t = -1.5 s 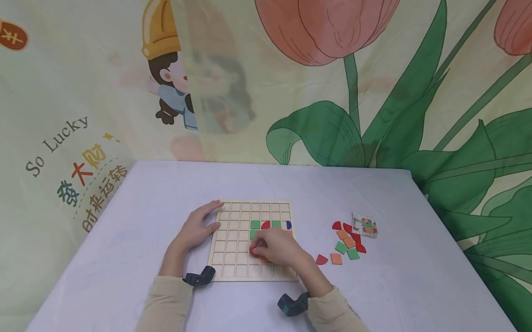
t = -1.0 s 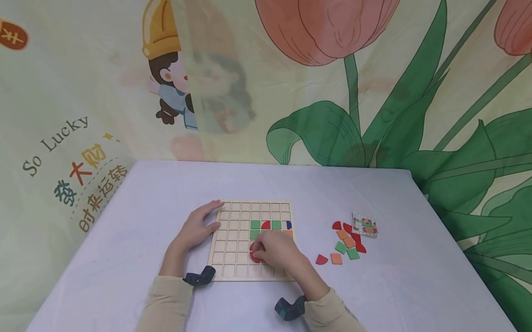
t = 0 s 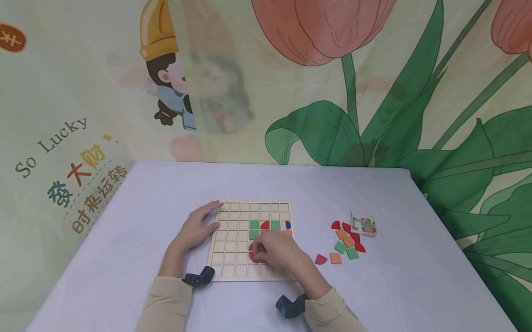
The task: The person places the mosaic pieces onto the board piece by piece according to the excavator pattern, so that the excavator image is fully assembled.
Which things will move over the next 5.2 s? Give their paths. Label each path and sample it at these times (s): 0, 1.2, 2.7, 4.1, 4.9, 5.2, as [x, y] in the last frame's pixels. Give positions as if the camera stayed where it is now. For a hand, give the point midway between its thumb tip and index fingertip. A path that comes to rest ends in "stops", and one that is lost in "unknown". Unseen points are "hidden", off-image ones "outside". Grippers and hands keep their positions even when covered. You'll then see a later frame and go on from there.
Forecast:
red quarter-circle tile: [336, 225] hidden [333, 225] [310, 221] [306, 219] [305, 219]
orange square tile: [342, 234] [342, 234] [342, 234] hidden [286, 224] [249, 223]
right hand: [253, 259] [325, 224] [333, 227] [306, 234] [282, 225] [248, 222]

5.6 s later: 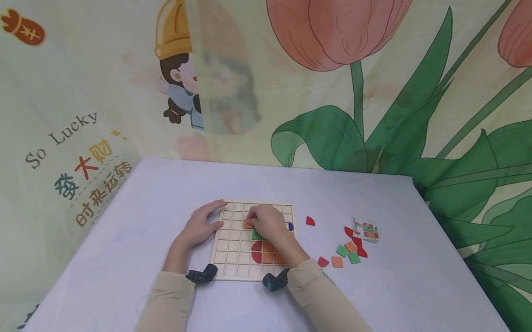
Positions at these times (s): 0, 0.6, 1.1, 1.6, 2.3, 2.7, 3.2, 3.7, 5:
red quarter-circle tile: [310, 221] [310, 221] [310, 221] [312, 222] [313, 221] [313, 219] [311, 221] [285, 216] [259, 217]
right hand: [245, 222] [247, 224] [293, 217] [305, 224] [306, 224] [307, 221] [304, 222] [282, 216] [258, 216]

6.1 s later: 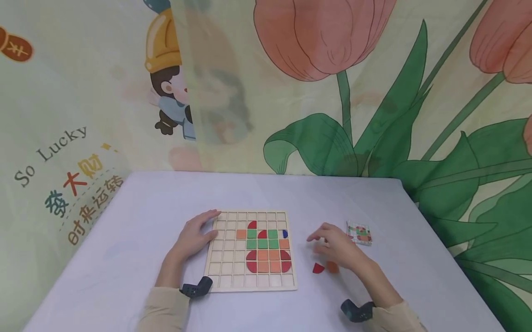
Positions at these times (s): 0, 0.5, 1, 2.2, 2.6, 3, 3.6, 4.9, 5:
orange square tile: [332, 267] [329, 263] [309, 239] [263, 223] stops
red quarter-circle tile: [318, 268] [318, 268] [318, 268] [318, 268] [318, 268] [318, 268] [318, 268] [301, 238] [302, 236]
right hand: [307, 248] [329, 266] [307, 242] [262, 221] [261, 222] [262, 224] [307, 224] [299, 240] [299, 237]

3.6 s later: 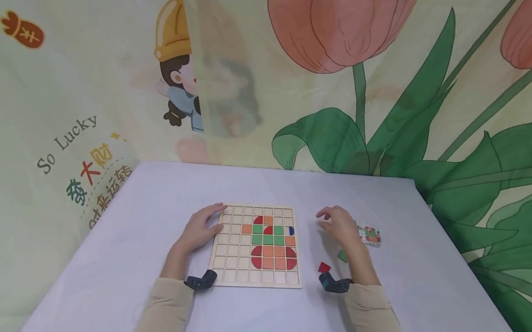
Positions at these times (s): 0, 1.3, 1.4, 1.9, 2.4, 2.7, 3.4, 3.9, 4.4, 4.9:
red quarter-circle tile: [323, 267] [308, 236] [308, 235] [295, 216] [287, 216] [282, 215] [279, 221] stops
green square tile: [343, 255] [343, 255] [343, 255] [343, 255] [343, 255] [343, 255] [343, 255] [343, 255] [343, 255] [324, 228]
right hand: [315, 223] [305, 238] [305, 235] [291, 217] [282, 216] [279, 215] [277, 220] [288, 214] [336, 248] [317, 230]

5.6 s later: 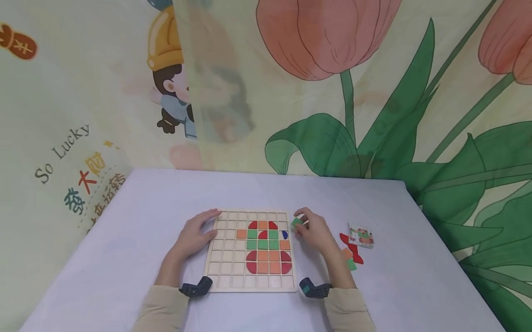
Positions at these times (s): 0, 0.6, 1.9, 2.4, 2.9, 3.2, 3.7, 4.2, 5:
green square tile: [297, 223] [236, 229] [231, 234] stops
red quarter-circle tile: [344, 238] [344, 238] [344, 238] [344, 238] [344, 238] [344, 238] [336, 241] [332, 242] [286, 230]
orange square tile: [347, 253] [347, 253] [347, 253] [347, 253] [347, 253] [347, 253] [337, 251] stops
excavator pattern card: [361, 236] [361, 236] [361, 236] [361, 236] [361, 236] [361, 236] [355, 226] [355, 228] [354, 230]
right hand: [292, 223] [233, 227] [236, 235] [312, 231] [349, 246] [347, 247] [340, 245] [335, 244] [282, 233]

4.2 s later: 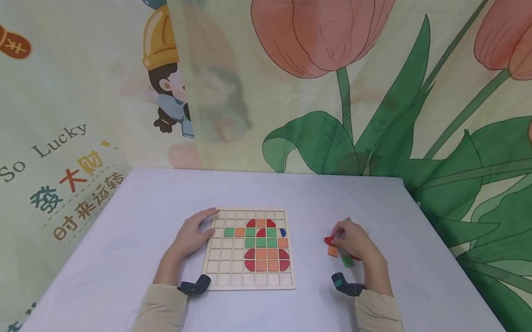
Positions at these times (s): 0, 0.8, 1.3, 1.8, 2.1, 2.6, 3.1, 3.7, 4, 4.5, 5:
red quarter-circle tile: [329, 240] [284, 228] [233, 231] [217, 233] stops
orange square tile: [332, 251] [332, 251] [332, 251] [332, 251] [332, 251] [332, 251] [332, 251] [333, 251] [331, 248] [312, 243] [310, 244]
right hand: [332, 241] [280, 232] [230, 229] [218, 228] [217, 230] [219, 232] [266, 236] [335, 254] [333, 252] [313, 246] [313, 247]

